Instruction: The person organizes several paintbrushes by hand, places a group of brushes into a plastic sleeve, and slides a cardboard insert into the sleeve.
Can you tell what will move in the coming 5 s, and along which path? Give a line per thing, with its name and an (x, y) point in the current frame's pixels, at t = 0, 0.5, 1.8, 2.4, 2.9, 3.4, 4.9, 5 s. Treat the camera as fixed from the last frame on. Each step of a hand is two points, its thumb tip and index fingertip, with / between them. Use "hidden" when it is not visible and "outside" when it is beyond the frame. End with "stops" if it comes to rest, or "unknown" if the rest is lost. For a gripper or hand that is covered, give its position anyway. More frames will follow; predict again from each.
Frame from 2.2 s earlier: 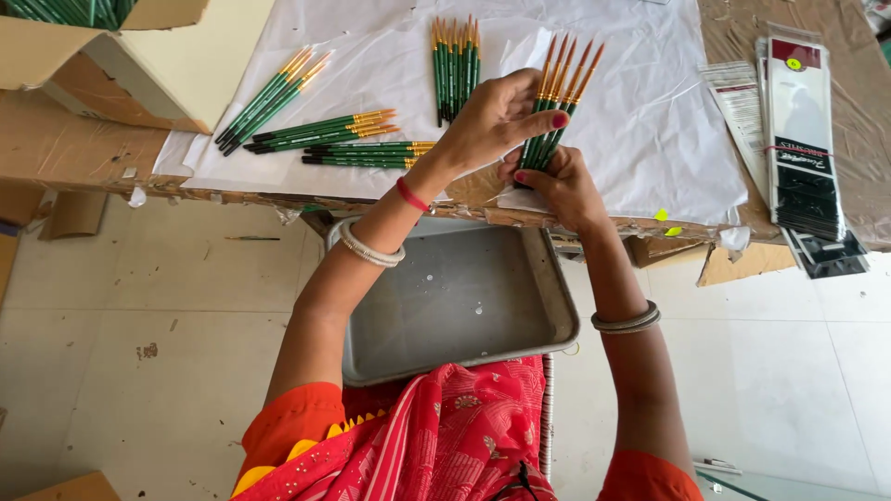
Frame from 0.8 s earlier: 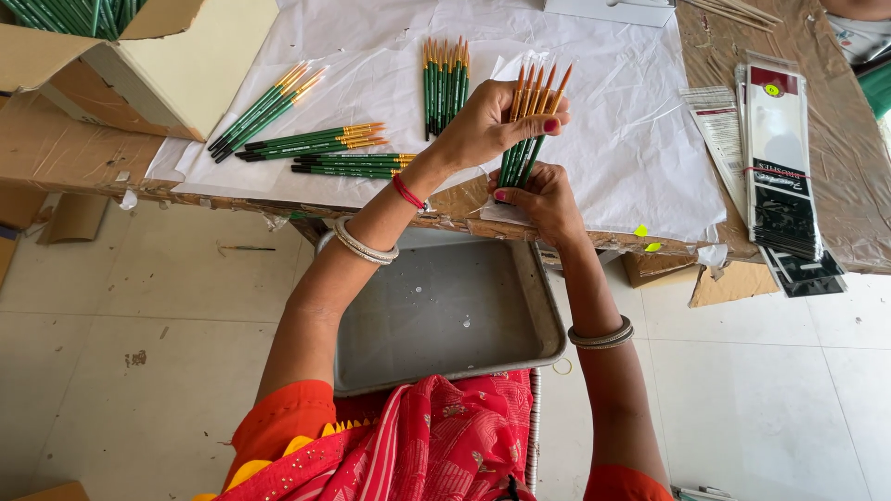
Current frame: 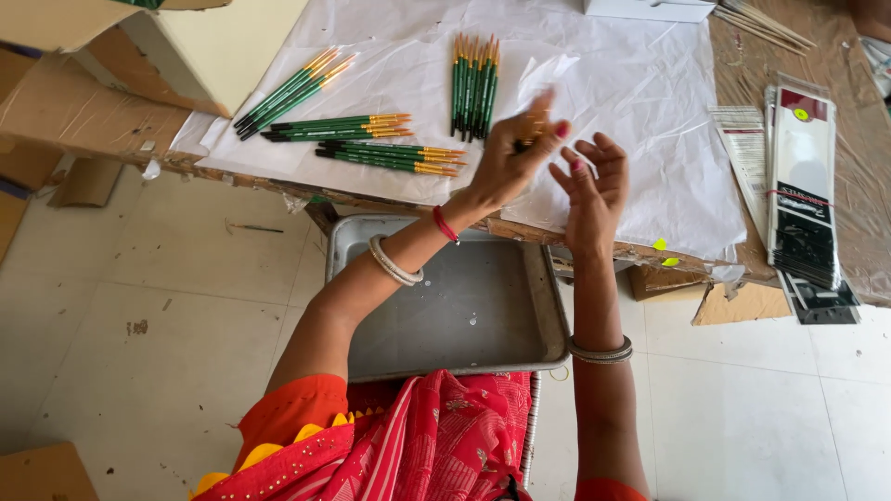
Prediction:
bunch of green paintbrushes: (526, 135) (516, 175) (485, 188) stops
bunch of green paintbrushes: (484, 88) (484, 88) (610, 69) (589, 169) (580, 165) (581, 167) (573, 166) (556, 144)
left hand: (561, 128)/(545, 144) (542, 195)/(518, 163) (535, 196)/(511, 176) (606, 160)/(611, 148) (611, 156)/(622, 155) (614, 155)/(621, 145) (613, 106)/(621, 124) (592, 84)/(600, 109)
right hand: (575, 162)/(596, 136) (604, 176)/(628, 159) (586, 75)/(577, 76) (553, 197)/(542, 201) (544, 211)/(533, 192) (542, 214)/(531, 197) (539, 250)/(522, 270) (513, 312)/(504, 323)

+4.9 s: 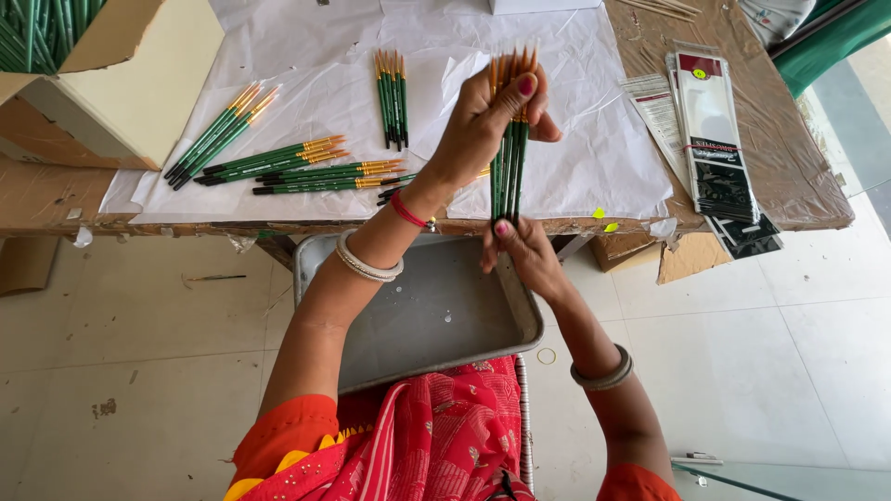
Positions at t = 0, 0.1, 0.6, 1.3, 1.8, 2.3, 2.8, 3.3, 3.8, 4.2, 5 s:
bunch of green paintbrushes: (510, 142) (486, 121) (535, 145) (535, 145) (508, 121) (551, 167) (552, 169) (563, 173) stops
bunch of green paintbrushes: (391, 99) (391, 99) (391, 99) (391, 99) (391, 99) (391, 99) (391, 99) (391, 99) (418, 100) (408, 49) (469, 156)
left hand: (527, 76)/(540, 92) (501, 57)/(517, 81) (569, 100)/(573, 117) (561, 133)/(566, 120) (534, 115)/(529, 140) (574, 183)/(545, 161) (559, 191)/(544, 168) (427, 371)/(425, 360) (409, 425)/(412, 414) (404, 418)/(408, 406) (499, 135)/(496, 125)
right hand: (497, 230)/(486, 252) (487, 296)/(481, 308) (501, 195)/(496, 185) (501, 199)/(491, 191) (505, 205)/(517, 172) (634, 227)/(648, 222) (567, 166)/(570, 154) (391, 86)/(409, 87) (405, 92)/(424, 72) (421, 44)/(426, 42) (453, 204)/(444, 197)

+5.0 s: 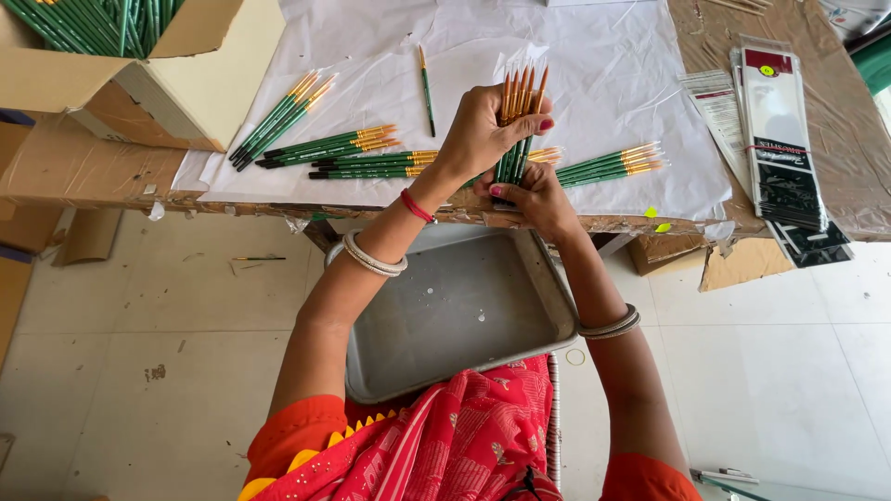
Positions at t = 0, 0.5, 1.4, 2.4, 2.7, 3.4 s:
bunch of green paintbrushes: (517, 136) (525, 131) (531, 128) (593, 66) outside (561, 77)
left hand: (546, 119)/(542, 109) (547, 140)/(541, 136) (549, 126)/(543, 126) (591, 70)/(598, 61) outside (572, 98)/(562, 70)
right hand: (491, 188)/(483, 180) (498, 189)/(499, 184) (495, 190)/(488, 185) (470, 376)/(460, 359) (471, 384)/(454, 371) (470, 386)/(453, 374)

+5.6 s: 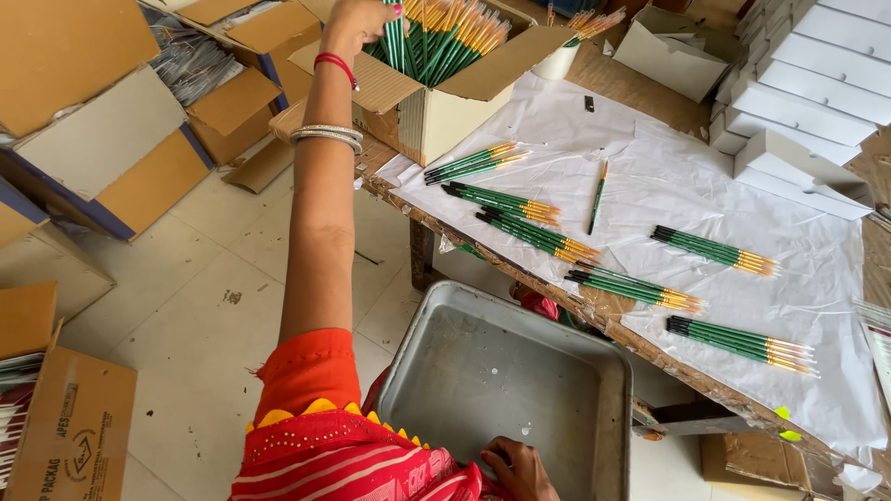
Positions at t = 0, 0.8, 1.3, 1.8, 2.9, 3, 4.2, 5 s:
bunch of green paintbrushes: (394, 35) (616, 160) (711, 226) (712, 288) (690, 301) (690, 302) (684, 298) (677, 294)
single green paintbrush: (597, 198) (597, 198) (684, 271) hidden hidden hidden hidden hidden
left hand: (398, 11)/(397, 15) (622, 167)/(619, 161) (744, 210)/(735, 226) (722, 320)/(709, 326) (728, 305)/(738, 293) (728, 306)/(738, 293) (718, 295)/(733, 285) (717, 304)/(728, 298)
right hand: (486, 456)/(489, 455) (490, 446)/(489, 444) (610, 419)/(608, 408) (653, 329)/(665, 310) (624, 326)/(618, 314) (624, 326)/(617, 314) (626, 327)/(619, 313) (626, 329)/(621, 323)

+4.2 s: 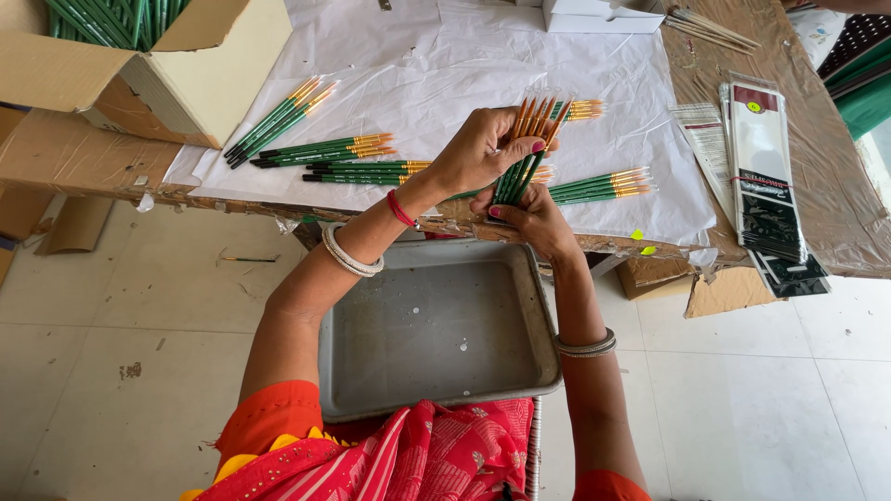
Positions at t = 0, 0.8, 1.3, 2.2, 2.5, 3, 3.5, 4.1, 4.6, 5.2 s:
bunch of green paintbrushes: (521, 160) (518, 159) (437, 170) (359, 282) (375, 340) (386, 345) (366, 332) (333, 290) (335, 289) (344, 295)
small metal razor blade: (384, 4) (384, 4) (384, 4) (384, 4) (384, 4) (379, 8) (401, 161) (432, 378) (407, 244) (397, 247)
left hand: (539, 143)/(550, 128) (541, 152)/(552, 143) (484, 158)/(491, 145) (374, 282)/(375, 265) (407, 326)/(400, 319) (419, 334)/(412, 332) (394, 316)/(393, 307) (350, 274)/(349, 287) (355, 279)/(360, 275) (364, 285)/(357, 270)
right hand: (491, 210)/(479, 201) (498, 211)/(492, 208) (503, 204)/(493, 206) (437, 30)/(432, 28) (394, 4)/(389, 6) (390, 21)/(401, 12) unknown

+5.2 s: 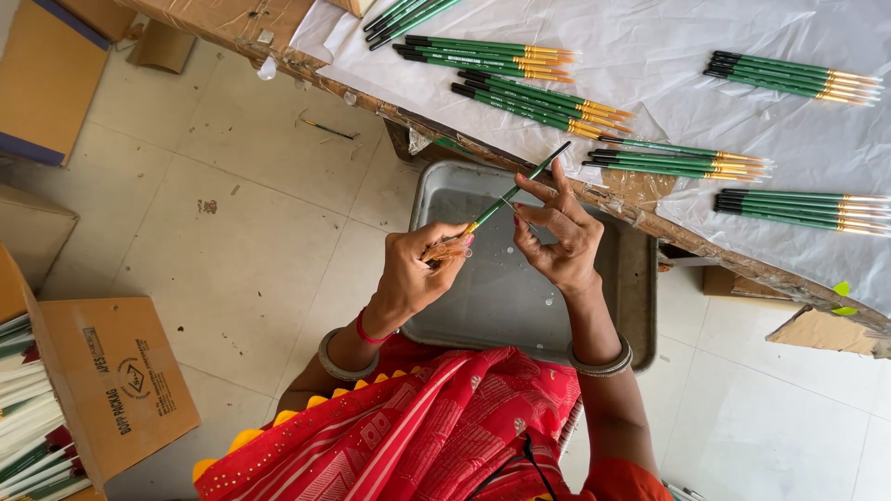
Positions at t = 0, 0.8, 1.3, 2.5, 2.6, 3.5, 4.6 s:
bunch of green paintbrushes: (443, 249) (444, 251) (434, 250) (420, 211) (436, 180) (690, 161) outside
small metal razor blade: (510, 206) (506, 213) outside (611, 17) stops
left hand: (468, 245)/(466, 226) (468, 249)/(467, 230) (461, 243)/(462, 229) (440, 178)/(447, 214) (475, 153)/(469, 177) (727, 174)/(689, 189) outside
right hand: (519, 214)/(519, 216) (518, 220)/(519, 222) (660, 31)/(681, 2) (548, 297)/(557, 306) (551, 309)/(557, 312) (484, 379)/(490, 373) outside

